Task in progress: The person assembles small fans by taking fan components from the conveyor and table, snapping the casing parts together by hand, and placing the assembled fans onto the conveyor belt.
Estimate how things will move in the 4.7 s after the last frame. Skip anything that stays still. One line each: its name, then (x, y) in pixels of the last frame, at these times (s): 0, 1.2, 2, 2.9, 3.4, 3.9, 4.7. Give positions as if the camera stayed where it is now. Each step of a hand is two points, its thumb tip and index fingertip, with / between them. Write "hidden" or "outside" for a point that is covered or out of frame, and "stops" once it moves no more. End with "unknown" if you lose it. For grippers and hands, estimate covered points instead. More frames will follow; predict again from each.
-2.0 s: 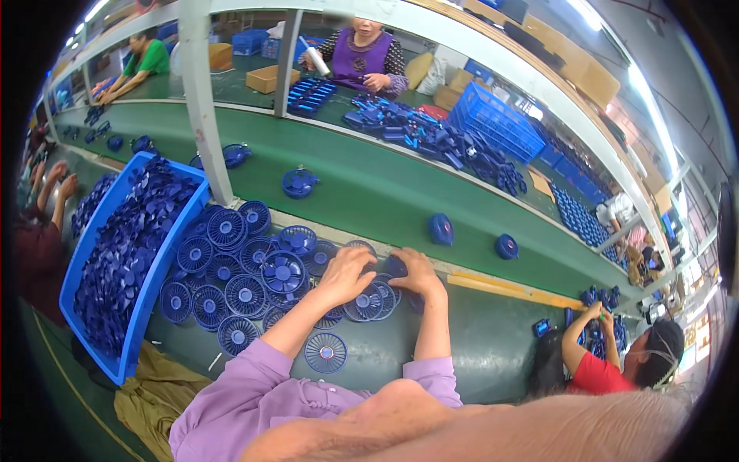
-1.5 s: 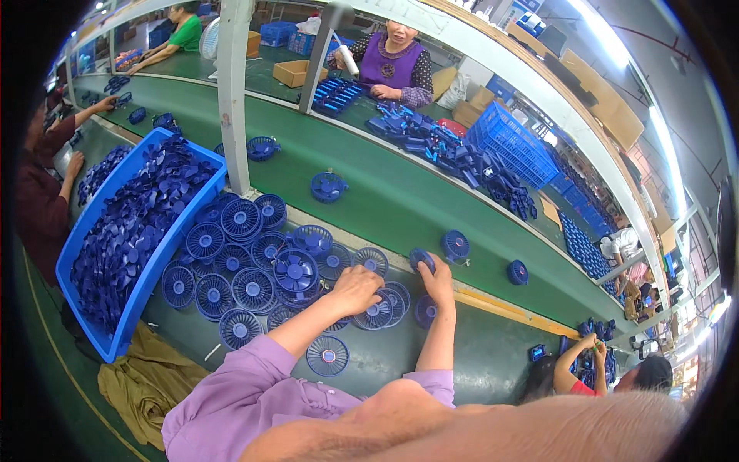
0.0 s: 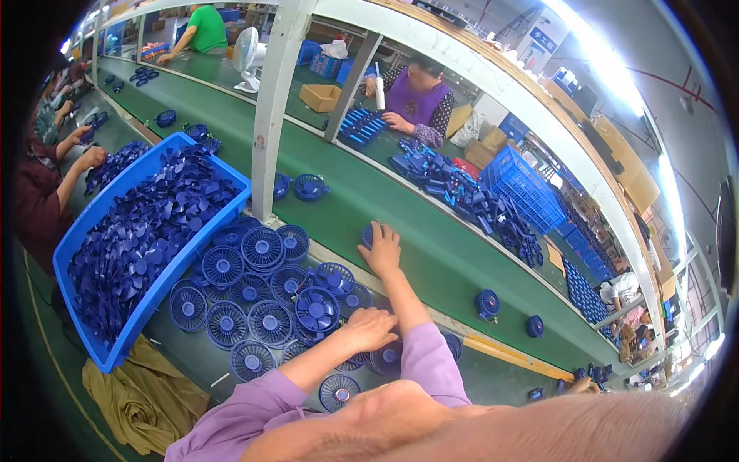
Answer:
blue fan body: (369, 237) (447, 307) (473, 298) (494, 302) stops
blue fan body: (308, 187) (308, 187) (308, 187) (308, 187) (308, 187) (372, 223) (405, 265)
round blue fan grille: (369, 236) (384, 292) (440, 284) hidden hidden hidden hidden
round blue fan grille: (448, 344) (448, 344) (448, 344) (438, 345) (391, 230) (379, 221) (406, 257)
left hand: (393, 338)/(389, 325) (376, 286)/(377, 268) (394, 301)/(393, 279) (400, 304)/(404, 292) (401, 296)/(400, 282) (402, 291)/(400, 280) (391, 278)/(388, 263)
right hand: (359, 247)/(376, 223) (397, 314)/(391, 268) (421, 287)/(448, 274) (438, 337)/(441, 331) (390, 223)/(390, 218) (370, 221)/(385, 207) (399, 261)/(416, 243)

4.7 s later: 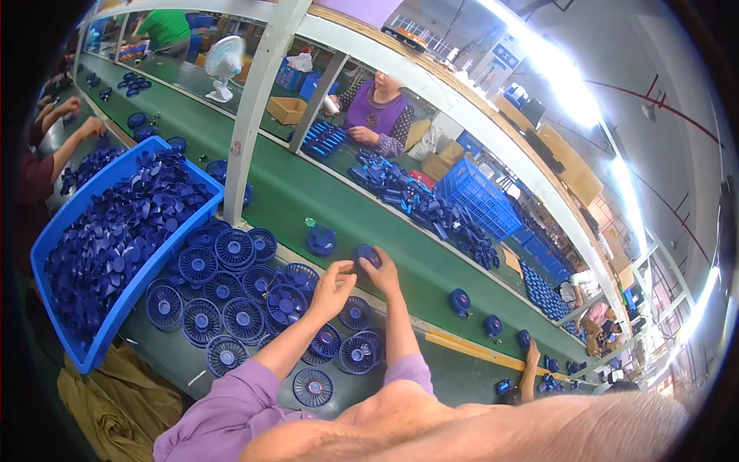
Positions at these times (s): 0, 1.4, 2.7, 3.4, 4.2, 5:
blue fan body: (366, 258) (472, 323) (443, 291) stops
blue fan body: (320, 240) (320, 240) (320, 240) (376, 271) (383, 275) (385, 271)
round blue fan grille: (366, 258) (396, 295) hidden hidden hidden hidden
round blue fan grille: hidden (400, 348) (419, 334) (383, 275) (392, 281) (363, 285)
left hand: (354, 277)/(350, 264) (357, 304)/(360, 290) (357, 294)/(359, 284) (363, 291)/(364, 282) (359, 286)/(356, 278) (362, 294)/(351, 271)
right hand: (360, 263)/(375, 246) (383, 298)/(406, 288) (414, 332)/(415, 315) (387, 266)/(389, 261) (380, 285)/(396, 268) (373, 289)/(362, 273)

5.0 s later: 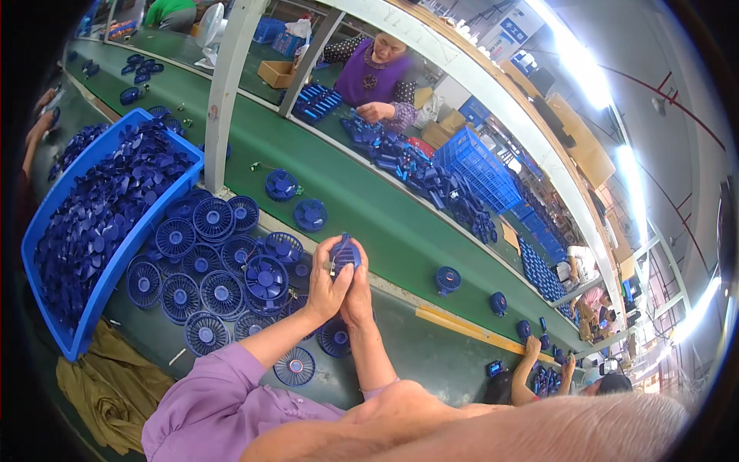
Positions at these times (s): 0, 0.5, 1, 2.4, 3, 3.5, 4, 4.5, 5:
blue fan body: (344, 256) (412, 258) (454, 281) stops
blue fan body: (309, 214) (309, 214) (309, 214) (349, 230) (324, 253) (347, 263) (368, 254) (394, 253) (394, 253)
round blue fan grille: hidden hidden hidden (365, 233) (348, 257) (349, 264) (367, 260) hidden hidden
round blue fan grille: hidden hidden hidden hidden hidden hidden (347, 321) (354, 325) (362, 324)
left hand: (348, 265)/(337, 240) (361, 287)/(362, 269) (358, 278)/(365, 265) (354, 264)/(357, 254) (343, 255)/(341, 236) (352, 272)/(344, 237) (349, 264)/(342, 233) (347, 256)/(351, 246) (349, 245)/(359, 240)
right hand: (360, 261)/(350, 242) (381, 273)/(400, 258) (344, 286)/(345, 268) (353, 236)/(371, 221) (338, 272)/(352, 245) (352, 271)/(347, 251) (375, 257)/(375, 246) (358, 318)/(366, 297) (367, 311)/(371, 306)

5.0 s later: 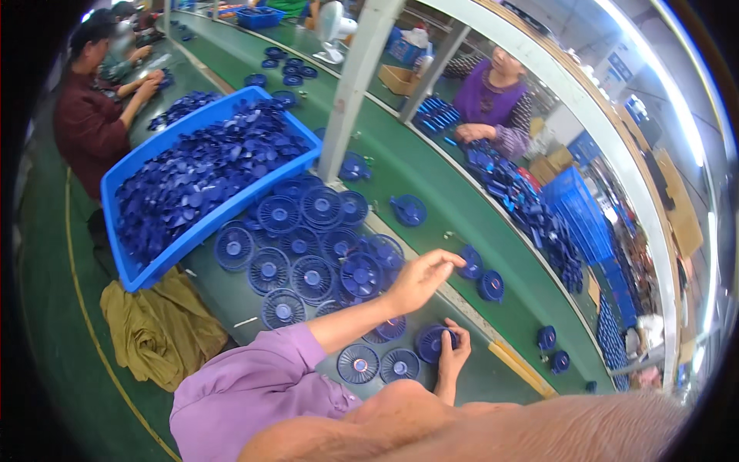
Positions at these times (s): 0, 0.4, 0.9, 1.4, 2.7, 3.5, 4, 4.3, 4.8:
blue fan body: (469, 262) (469, 262) (469, 262) (469, 262) (500, 288) (440, 289) (464, 289) (506, 311) (529, 335)
blue fan body: (409, 209) (409, 209) (409, 209) (409, 209) (409, 209) (409, 209) (409, 209) (483, 276) (482, 280)
round blue fan grille: (435, 343) (463, 327) (450, 325) hidden (500, 288) (449, 290) (476, 292) hidden hidden
left hand: (448, 265)/(458, 262) (437, 256)/(447, 253) (418, 235)/(444, 238) (365, 257)/(483, 227) (454, 324)/(462, 301) (435, 280)/(438, 270) (458, 304)/(455, 281) (476, 283)/(471, 261) (464, 267)/(463, 261)
right hand: (442, 332)/(447, 328) (452, 326)/(465, 324) (433, 332)/(449, 321) (437, 332)/(454, 321) (489, 291)/(506, 279) (428, 297)/(447, 273) (477, 291)/(483, 277) (496, 314)/(513, 310) (474, 308)/(478, 304)

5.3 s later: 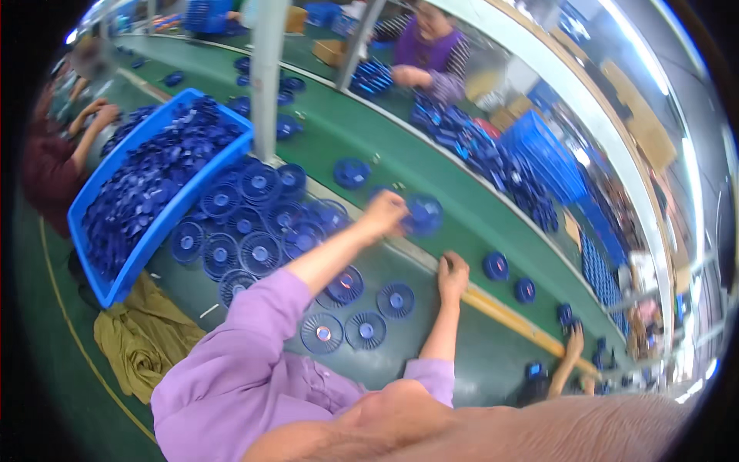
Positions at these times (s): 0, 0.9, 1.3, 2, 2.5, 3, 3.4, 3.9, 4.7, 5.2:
blue fan body: (421, 215) (351, 196) (370, 213) (407, 262) (434, 269) (451, 278) (488, 283) (485, 256) (548, 303) (548, 303)
blue fan body: (351, 173) (351, 173) (351, 173) (351, 173) (351, 173) (351, 173) (351, 173) (351, 173) (416, 213) (443, 230)
round blue fan grille: (351, 241) (357, 244) (418, 239) (378, 248) (385, 244) (392, 247) (408, 241) (428, 232) hidden hidden
round blue fan grille: (395, 300) (395, 300) (395, 300) (395, 300) (395, 300) (395, 300) (395, 300) (395, 300) (395, 300) (409, 291)
left hand: (412, 211)/(410, 208) (314, 180)/(344, 179) (328, 189)/(355, 188) (350, 217)/(369, 223) (355, 217)/(374, 216) (361, 214)/(375, 208) (378, 229)/(384, 208) (409, 225)/(412, 209) (444, 246)/(450, 230) (463, 250)/(466, 244)
right hand: (448, 265)/(452, 259) (352, 265)/(354, 239) (415, 240)/(415, 232) (355, 257)/(383, 216) (357, 258)/(386, 211) (370, 264)/(404, 215) (395, 247)/(407, 207) (408, 239)/(428, 213) (399, 292)/(416, 263) (396, 287)/(411, 273)

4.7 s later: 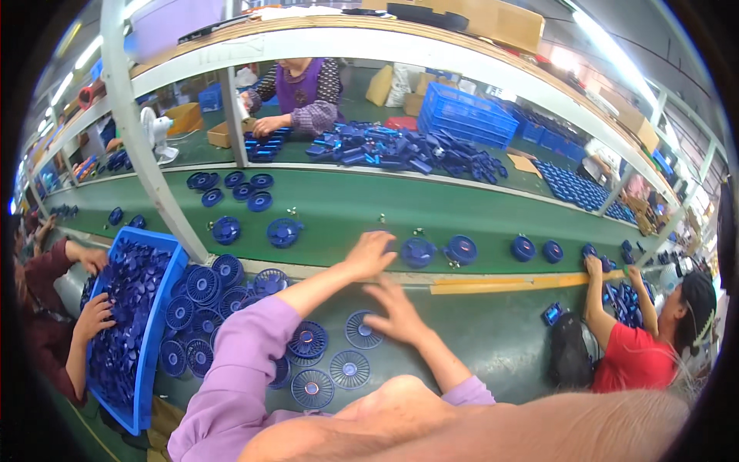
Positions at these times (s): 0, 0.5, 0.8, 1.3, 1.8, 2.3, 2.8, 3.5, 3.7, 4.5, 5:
blue fan body: (366, 239) (393, 240) (423, 245) (353, 260) (360, 292) (379, 281) (369, 277) (354, 232) (399, 222) (412, 221) (412, 221)
blue fan body: (226, 230) (226, 230) (226, 230) (226, 230) (226, 230) (226, 230) (226, 230) (226, 230) (226, 230) (267, 214) (195, 286)
blue fan body: (283, 232) (283, 232) (283, 232) (283, 232) (283, 232) (283, 232) (283, 232) (283, 232) (283, 232) (341, 233) (280, 289)
round blue fan grille: (364, 329) (376, 315) (407, 288) (401, 284) (361, 294) (377, 283) (370, 277) (356, 232) hidden hidden hidden
left hand: (391, 256)/(390, 239) (418, 248)/(419, 241) (411, 234)/(407, 230) (322, 248)/(346, 244) (347, 273)/(361, 270) (384, 293)/(380, 275) (369, 283)/(367, 268) (355, 243)/(345, 223) (340, 245)/(327, 217) (292, 234)/(282, 196) (216, 304)/(201, 267)
right hand: (369, 319)/(370, 286) (365, 316)/(371, 297) (402, 292)/(406, 287) (390, 297)/(401, 275) (350, 308)/(361, 270) (395, 276)/(371, 269) (379, 285)/(372, 259) (371, 223)/(377, 210) (404, 219)/(425, 198) (375, 246)/(388, 214) (345, 296)/(343, 258)

